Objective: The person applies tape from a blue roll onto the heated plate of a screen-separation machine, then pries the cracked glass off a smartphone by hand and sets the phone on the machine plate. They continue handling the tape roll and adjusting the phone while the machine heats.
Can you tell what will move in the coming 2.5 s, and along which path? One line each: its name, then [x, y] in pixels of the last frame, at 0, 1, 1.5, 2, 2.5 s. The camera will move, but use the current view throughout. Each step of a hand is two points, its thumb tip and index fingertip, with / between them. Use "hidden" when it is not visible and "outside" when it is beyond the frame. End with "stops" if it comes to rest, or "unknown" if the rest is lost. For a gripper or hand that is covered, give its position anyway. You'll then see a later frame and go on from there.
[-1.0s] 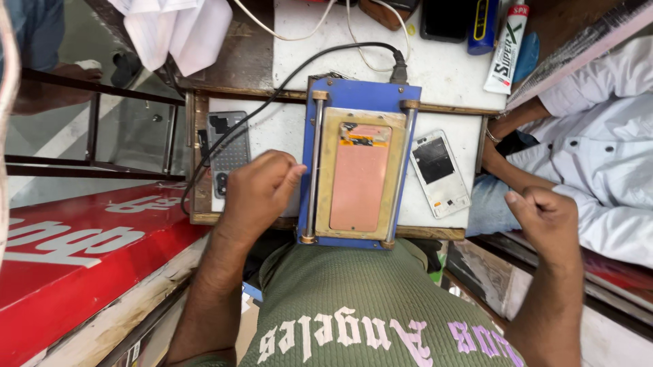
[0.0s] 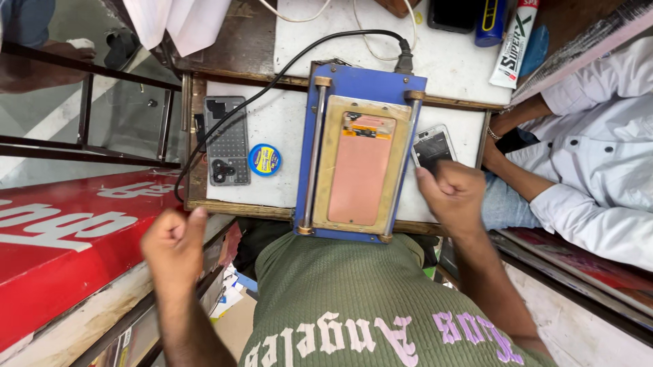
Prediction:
thin cutting wire: [309, 195] [335, 205] [313, 205] [313, 214] [358, 222]
left hand: [198, 208]/[181, 239] [264, 183]/[248, 201] [231, 213]/[212, 234] [233, 233]/[209, 254] [276, 216]/[250, 228]
right hand: [424, 174]/[454, 195] [427, 189]/[445, 198] [404, 189]/[422, 199] [405, 190]/[426, 201] [441, 238]/[467, 253]

